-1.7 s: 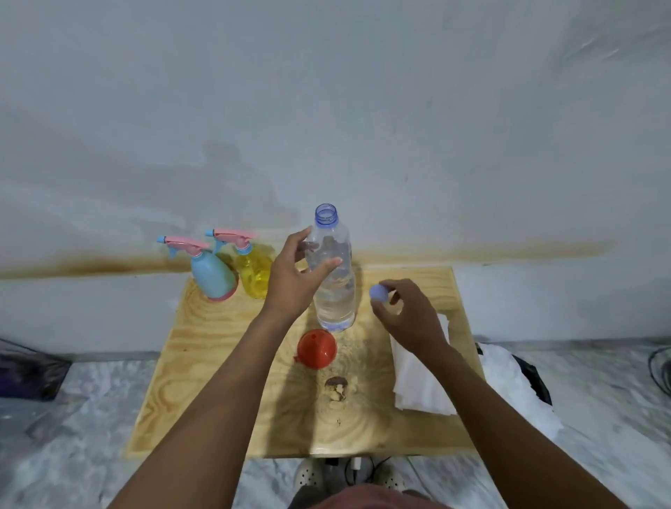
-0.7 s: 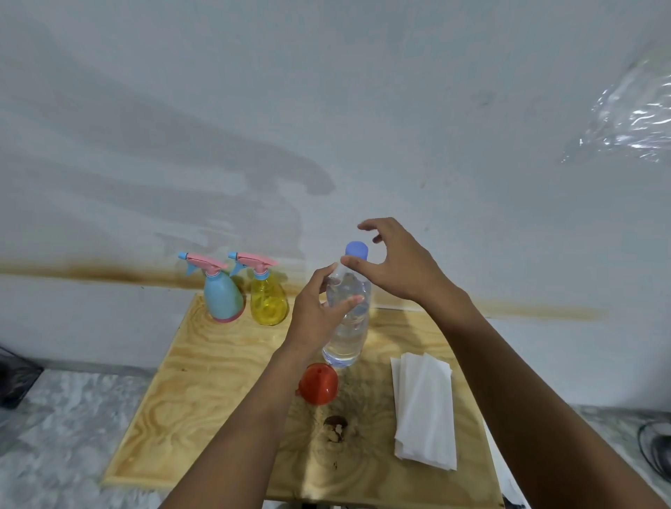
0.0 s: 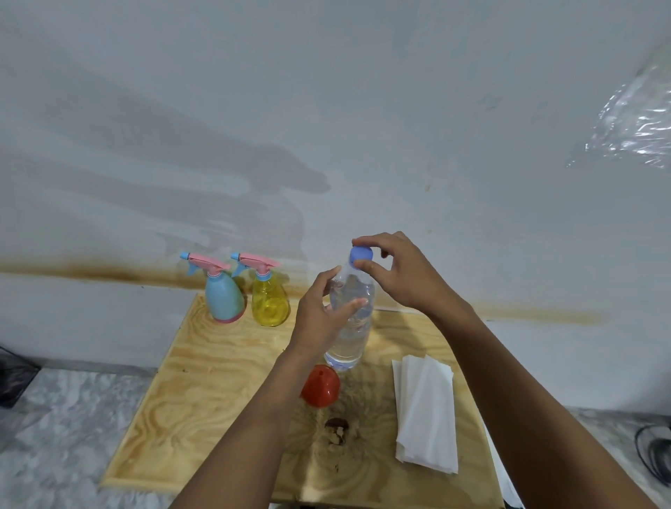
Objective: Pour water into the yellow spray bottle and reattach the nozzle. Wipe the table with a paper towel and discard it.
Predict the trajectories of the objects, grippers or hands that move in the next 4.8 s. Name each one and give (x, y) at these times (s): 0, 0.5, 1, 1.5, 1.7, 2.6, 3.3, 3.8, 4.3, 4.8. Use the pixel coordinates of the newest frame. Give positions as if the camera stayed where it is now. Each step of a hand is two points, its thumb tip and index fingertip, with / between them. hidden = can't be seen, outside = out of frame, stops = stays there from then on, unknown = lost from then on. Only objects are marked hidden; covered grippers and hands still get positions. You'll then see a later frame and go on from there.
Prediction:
clear plastic water bottle: (350, 313) (351, 312) (349, 313) (351, 309) (352, 307) (363, 277) (362, 268) stops
blue bottle cap: (361, 256) (360, 256) (359, 256) (360, 258) (360, 257) (375, 224) stops
red funnel: (321, 386) (321, 386) (321, 386) (324, 384) (323, 381) (311, 323) (316, 315) (310, 316) stops
left hand: (364, 299)/(343, 270) (366, 299)/(342, 269) (366, 299)/(343, 270) (329, 372)/(316, 343) (334, 393)/(329, 375) (306, 314)/(306, 310) (312, 307)/(312, 304) (338, 348)/(327, 332) (380, 430)/(369, 401) (381, 425)/(368, 397)
right hand: (356, 260)/(352, 242) (358, 259)/(354, 238) (353, 257)/(360, 238) (341, 343)/(364, 302) (339, 331)/(359, 300) (350, 286)/(371, 272) (347, 279)/(371, 261) (390, 325)/(400, 314) (405, 422)/(423, 414) (416, 420)/(415, 424)

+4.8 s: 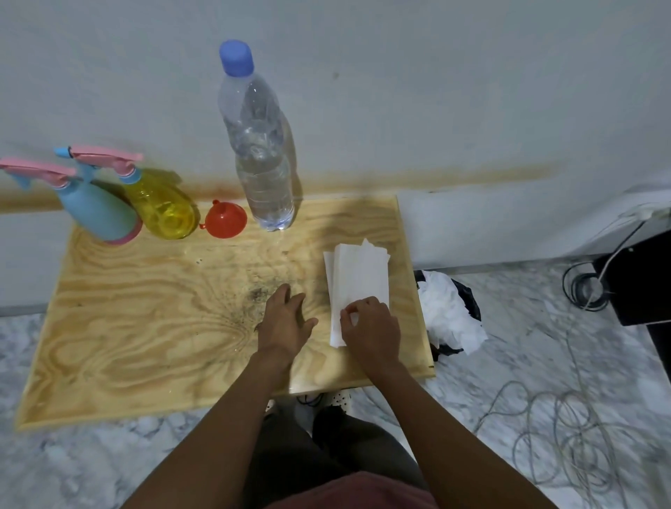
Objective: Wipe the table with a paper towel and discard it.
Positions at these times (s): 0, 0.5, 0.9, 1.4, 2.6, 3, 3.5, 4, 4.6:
white paper towel sheet: (361, 285) (361, 293) (362, 287) (362, 294) (366, 258) (344, 270) (235, 296) (144, 301) (152, 279)
left hand: (315, 318)/(301, 294) (315, 317)/(301, 294) (315, 317)/(301, 293) (316, 319)/(301, 294) (316, 318)/(302, 294) (307, 281)/(296, 258) (208, 282)/(211, 266) (82, 323)/(77, 312) (106, 351)/(67, 316)
right hand: (346, 309)/(347, 312) (365, 297)/(366, 299) (385, 282)/(381, 275) (381, 283)/(378, 268) (392, 245)/(385, 238) (359, 231)/(352, 233) (224, 258)/(213, 254) (138, 297)/(131, 292) (144, 303)/(143, 297)

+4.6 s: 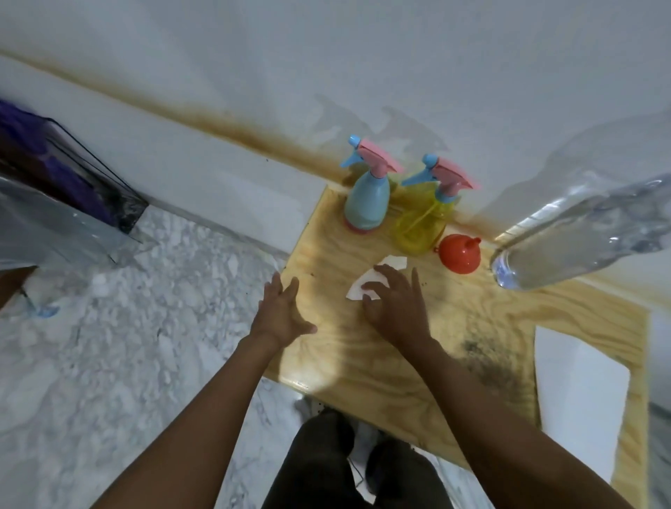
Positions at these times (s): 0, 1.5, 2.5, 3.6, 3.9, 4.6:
white paper towel sheet: (375, 279) (328, 284) (347, 285) (620, 359) outside outside
left hand: (318, 327)/(293, 276) (317, 328)/(293, 276) (333, 335)/(304, 280) (557, 353)/(545, 324) (665, 419)/(646, 380) (618, 420)/(595, 374)
right hand: (370, 303)/(366, 295) (340, 321)/(328, 311) (369, 319)/(355, 316) (623, 372)/(629, 353) outside outside

